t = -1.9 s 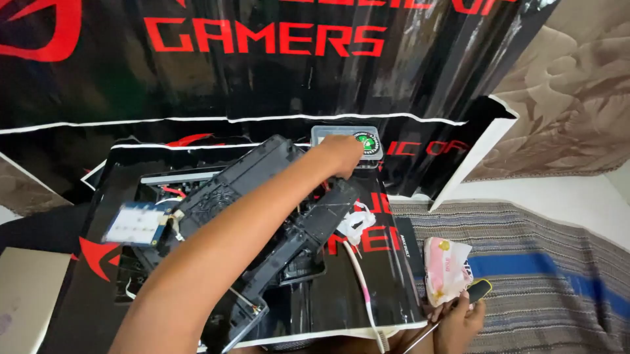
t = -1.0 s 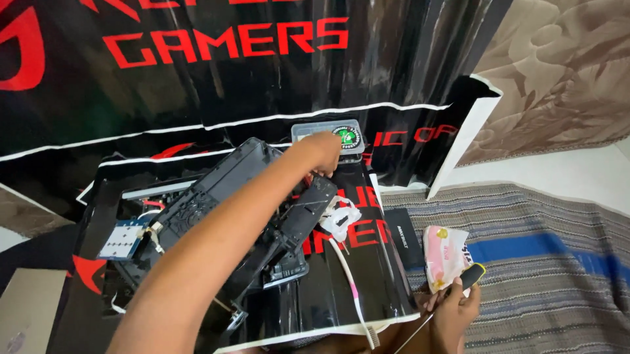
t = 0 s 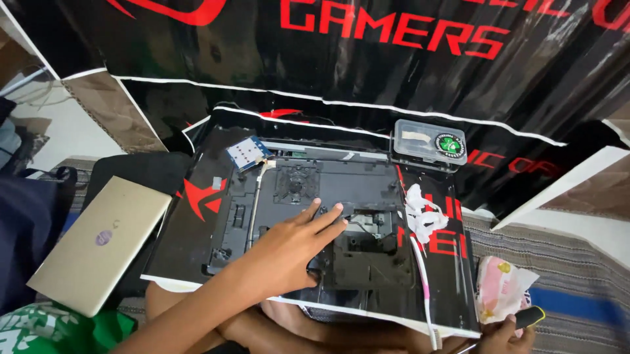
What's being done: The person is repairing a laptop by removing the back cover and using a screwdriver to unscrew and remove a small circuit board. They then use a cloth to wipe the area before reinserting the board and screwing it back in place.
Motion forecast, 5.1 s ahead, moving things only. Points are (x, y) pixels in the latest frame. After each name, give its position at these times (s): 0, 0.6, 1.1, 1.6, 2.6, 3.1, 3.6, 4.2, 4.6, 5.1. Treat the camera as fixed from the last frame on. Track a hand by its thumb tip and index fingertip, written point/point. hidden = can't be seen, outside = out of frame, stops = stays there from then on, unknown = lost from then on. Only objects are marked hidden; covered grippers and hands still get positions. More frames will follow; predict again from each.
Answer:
yellow and black screwdriver: (516, 325) (512, 322) (508, 320) (507, 320) (506, 319) (504, 319) (504, 317) (502, 315) stops
left hand: (313, 283)/(346, 223) (287, 214)/(300, 170) (290, 204)/(301, 169) (287, 188)/(289, 190) (290, 193)/(296, 183) (290, 183)/(290, 190) (291, 184)/(289, 191) (293, 185)/(289, 191) (288, 180)/(274, 188) (292, 186)/(286, 183)
right hand: (510, 316)/(520, 317) (508, 313)/(515, 320) (504, 311)/(513, 316) (503, 312)/(512, 314) (501, 312)/(510, 314) (499, 313)/(515, 312) (500, 312)/(509, 312) (499, 309)/(509, 312) (498, 310)/(506, 311) (496, 308)/(507, 307)

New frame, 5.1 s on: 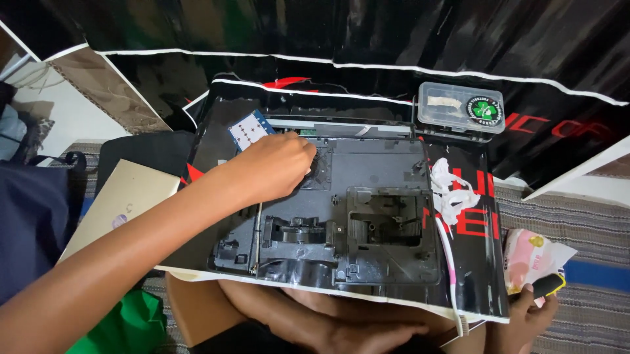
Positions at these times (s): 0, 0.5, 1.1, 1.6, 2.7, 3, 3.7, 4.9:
yellow and black screwdriver: (534, 293) (534, 294) (533, 293) (532, 292) (531, 291) (530, 291) (491, 207) (326, 140)
left hand: (304, 168)/(297, 165) (284, 165)/(296, 169) (290, 165)/(294, 172) (278, 167)/(292, 168) (301, 166)/(296, 178) (300, 170)/(301, 176) (275, 169)/(280, 156) (294, 172)/(299, 168)
right hand: (529, 288)/(541, 287) (530, 291)/(539, 287) (528, 290)/(541, 287) (529, 289)/(541, 288) (527, 287)/(545, 290) (527, 287)/(539, 286) (438, 216)/(463, 216) (313, 168)/(324, 166)

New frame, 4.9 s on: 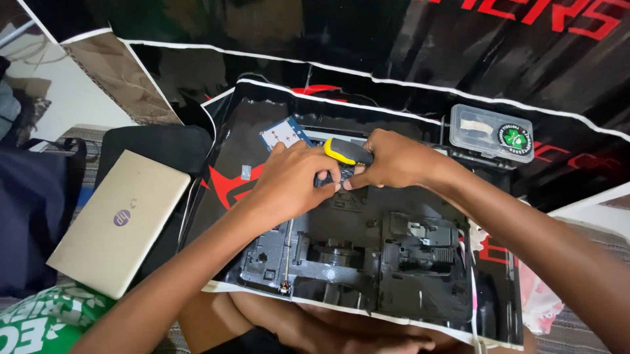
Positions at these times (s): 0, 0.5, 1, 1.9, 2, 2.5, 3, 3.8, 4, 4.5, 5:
yellow and black screwdriver: (364, 157) (358, 158) (361, 159) (352, 151) (353, 156) (352, 153) (352, 157) (358, 160) stops
right hand: (350, 185)/(359, 183) (348, 183)/(359, 190) (353, 179)/(351, 177) (350, 168)/(353, 163) (352, 167)/(352, 163) (349, 175)/(356, 166) (349, 172)/(353, 167) (351, 182)/(351, 174) (354, 181)/(350, 175) (344, 184)/(349, 178) (353, 184)/(353, 177)

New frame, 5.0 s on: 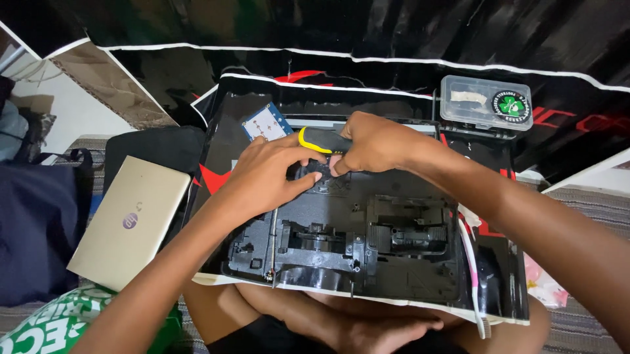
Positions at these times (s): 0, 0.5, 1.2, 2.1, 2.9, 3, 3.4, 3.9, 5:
yellow and black screwdriver: (341, 144) (341, 151) (344, 149) (352, 133) (335, 140) (330, 140) (322, 141) (329, 139) (355, 127)
left hand: (312, 177)/(318, 164) (311, 177)/(306, 172) (311, 178)/(304, 175) (294, 161)/(308, 150) (315, 183)/(316, 164) (312, 182)/(314, 162) (307, 182)/(310, 173) (313, 177)/(316, 177) (321, 173)/(317, 177)
right hand: (338, 169)/(339, 162) (338, 163)/(338, 164) (338, 167)/(338, 165) (345, 154)/(350, 161) (320, 162)/(339, 157) (315, 165)/(333, 155) (312, 168)/(326, 151) (319, 159)/(331, 155) (340, 145)/(345, 142)

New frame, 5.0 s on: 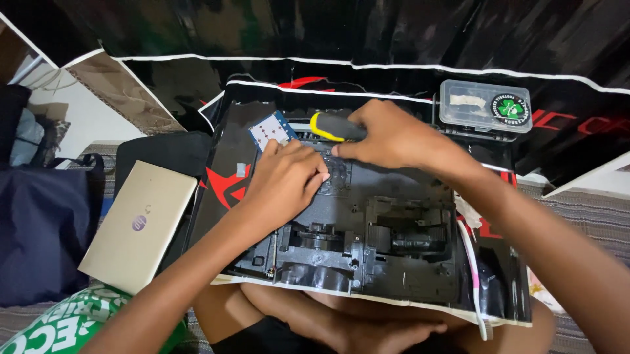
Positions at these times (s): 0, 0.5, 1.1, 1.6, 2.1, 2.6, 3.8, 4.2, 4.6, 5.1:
small blue and white circuit board: (272, 131) (272, 131) (272, 131) (272, 131) (272, 131) (272, 131) (264, 125) (300, 142) (317, 164) (318, 166)
yellow and black screwdriver: (354, 131) (446, 147) (462, 140) (468, 143) (467, 144) (528, 169) (497, 219) (482, 208) stops
left hand: (321, 175)/(318, 179) (322, 172)/(317, 176) (316, 175)/(315, 178) (310, 176)/(307, 173) (317, 170)/(309, 168) (410, 220)/(407, 226) (268, 156)/(250, 97) (290, 163)/(299, 124) (282, 177)/(293, 145) (287, 188)/(303, 150)
right hand: (339, 148)/(344, 145) (400, 161)/(420, 172) (415, 152)/(465, 164) (422, 156)/(462, 171) (421, 156)/(446, 174) (478, 174)/(530, 193) (487, 205)/(507, 212) (498, 177)/(518, 165) (336, 180)/(342, 139) (343, 186)/(343, 149)

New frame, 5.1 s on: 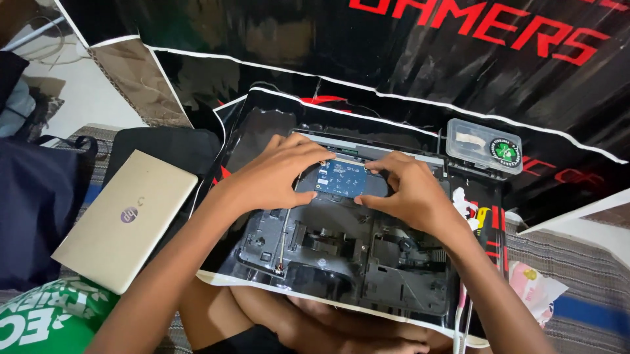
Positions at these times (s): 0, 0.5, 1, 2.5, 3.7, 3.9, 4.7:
left hand: (313, 196)/(332, 162) (315, 193)/(337, 148) (314, 197)/(338, 146) (329, 193)/(338, 175) (348, 181)/(352, 173) (348, 181)/(352, 173) (343, 186)/(348, 166)
right hand: (365, 200)/(367, 167) (363, 202)/(370, 165) (361, 203)/(365, 167) (493, 223)/(497, 219) (369, 166)/(366, 166) stops

